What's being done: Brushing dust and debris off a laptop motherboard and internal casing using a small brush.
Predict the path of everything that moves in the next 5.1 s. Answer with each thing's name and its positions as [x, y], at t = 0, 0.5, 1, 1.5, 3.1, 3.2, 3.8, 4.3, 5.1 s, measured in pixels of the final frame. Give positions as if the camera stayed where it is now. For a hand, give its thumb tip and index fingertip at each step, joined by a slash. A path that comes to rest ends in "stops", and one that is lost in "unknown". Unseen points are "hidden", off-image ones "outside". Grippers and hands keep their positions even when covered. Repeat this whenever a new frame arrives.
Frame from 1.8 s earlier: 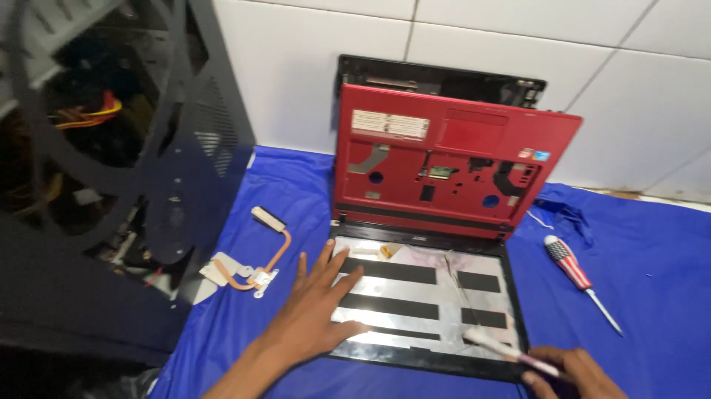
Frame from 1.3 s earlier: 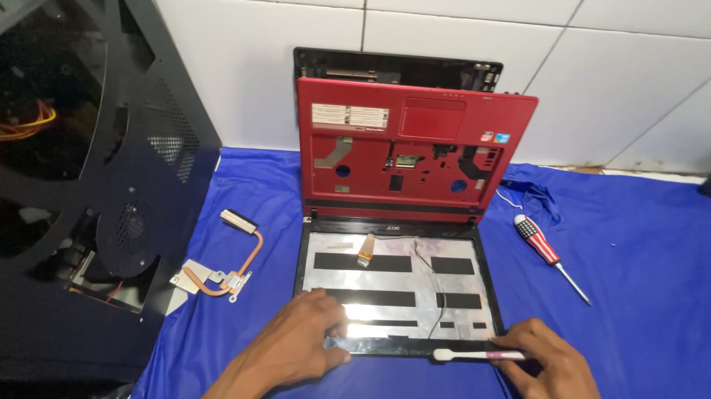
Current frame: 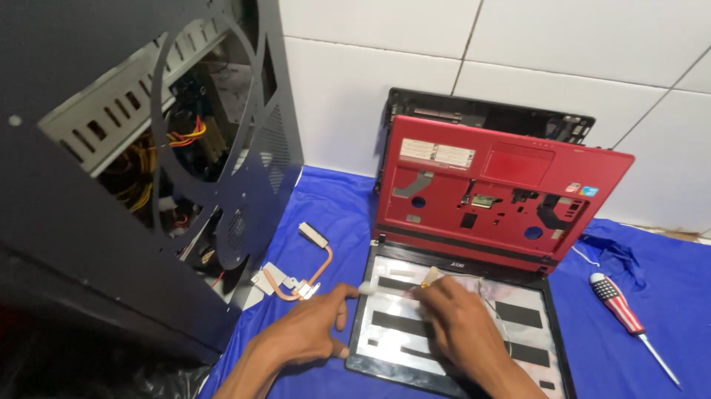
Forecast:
white and pink toothbrush: [409, 294] [414, 260] [522, 281] [579, 301] hidden outside [664, 244] [574, 221] [521, 161]
red laptop chassis with black screen frame: [459, 260] [459, 260] [459, 260] [459, 260] [523, 212] [517, 237] [516, 273] [467, 261] [460, 256]
left hand: [344, 358]/[356, 301] [339, 358]/[361, 289] [339, 355]/[360, 289] [343, 353]/[364, 292] [392, 129]/[337, 178] [357, 197]/[338, 238] [439, 373]/[446, 374] unknown
right hand: [425, 308]/[413, 293] [425, 280]/[412, 253] [553, 308]/[520, 279] [597, 321]/[583, 301] outside/[589, 386] outside/[654, 384] [663, 239]/[646, 218] [588, 209]/[567, 192] [534, 180]/[545, 138]

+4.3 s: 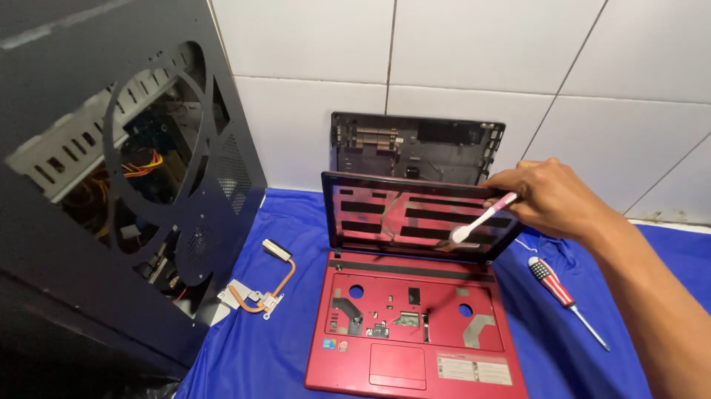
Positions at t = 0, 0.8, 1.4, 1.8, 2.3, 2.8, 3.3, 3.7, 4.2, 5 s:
white and pink toothbrush: [489, 213] [448, 166] [457, 312] [435, 318] [438, 317] [421, 314] [393, 327] [377, 327] [394, 308] [523, 311]
right hand: [497, 201]/[480, 189] [462, 181]/[464, 145] [463, 304]/[475, 310] [448, 309]/[458, 314] [455, 302]/[469, 311] [434, 302]/[450, 310] [410, 311]/[432, 320] [394, 309]/[412, 314] [411, 290]/[426, 300] [540, 292]/[555, 304]

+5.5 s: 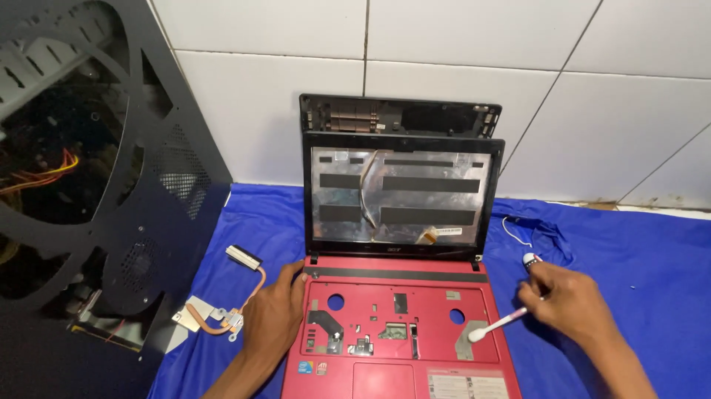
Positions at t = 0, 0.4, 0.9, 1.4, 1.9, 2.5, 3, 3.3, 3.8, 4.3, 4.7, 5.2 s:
white and pink toothbrush: [510, 318] [457, 336] [435, 323] [428, 322] [440, 317] [420, 299] [404, 314] [400, 317] [386, 298] [361, 321] [413, 329] [431, 325]
right hand: [525, 292]/[537, 302] [478, 299]/[494, 312] [455, 296]/[478, 310] [453, 297]/[474, 311] [458, 296]/[475, 307] [438, 292]/[450, 299] [421, 299]/[433, 290] [420, 311]/[424, 298] [400, 322]/[389, 304] [378, 339]/[366, 323] [443, 317]/[428, 316] [454, 314]/[448, 312]

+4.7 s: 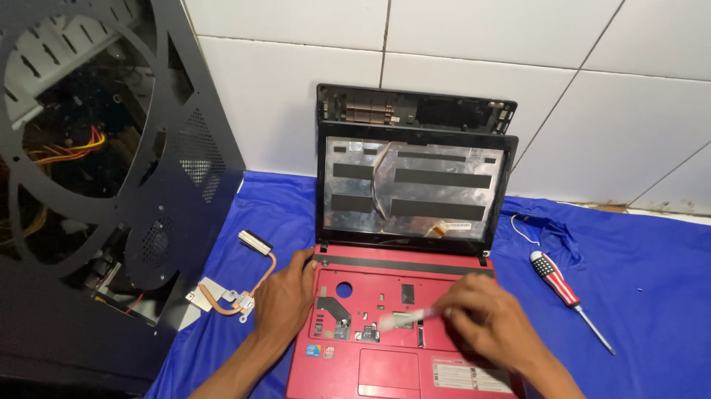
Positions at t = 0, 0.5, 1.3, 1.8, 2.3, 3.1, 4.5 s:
white and pink toothbrush: [420, 316] [437, 314] [445, 330] [446, 302] [447, 307] [441, 311] [424, 307]
right hand: [450, 305]/[435, 304] [460, 304]/[454, 302] [466, 299]/[478, 312] [468, 280]/[481, 294] [466, 284]/[482, 299] [467, 285]/[484, 301] [453, 294]/[453, 292]

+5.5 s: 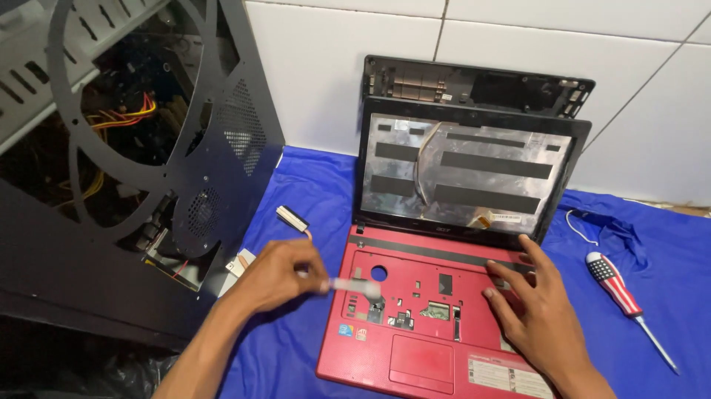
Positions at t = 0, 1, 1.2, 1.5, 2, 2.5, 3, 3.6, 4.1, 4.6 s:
white and pink toothbrush: [333, 284] [352, 293] [361, 303] [343, 302] [336, 310] [312, 292] [377, 284] [395, 300] [405, 311] [385, 310]
left hand: [325, 281]/[322, 279] [353, 301]/[341, 299] [355, 310]/[349, 308] [337, 307]/[330, 305] [324, 311]/[320, 306] [306, 296]/[299, 293] [371, 291]/[366, 294] [388, 301]/[382, 304] [398, 312]/[390, 313] [380, 312]/[371, 313]

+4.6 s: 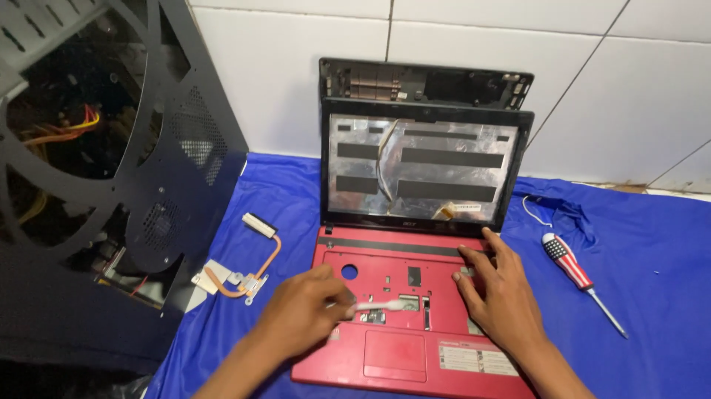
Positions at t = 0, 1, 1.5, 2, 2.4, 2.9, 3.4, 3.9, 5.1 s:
white and pink toothbrush: [359, 306] [315, 301] [298, 308] [284, 296] [341, 277] [386, 288] [393, 284] [402, 326] [521, 292]
left hand: [354, 308]/[345, 310] [312, 307]/[305, 307] [285, 311]/[283, 311] [278, 303]/[273, 302] [337, 286]/[323, 291] [378, 290]/[370, 292] [378, 298]/[386, 286] [390, 318]/[399, 305] [334, 274]/[337, 250]
right hand: [460, 275]/[463, 245] [459, 274]/[462, 244] [459, 274]/[463, 244] [460, 273]/[463, 245] [460, 273]/[464, 244] [460, 273]/[464, 245] [461, 276]/[463, 248] [450, 306]/[434, 299] [535, 265]/[550, 280]

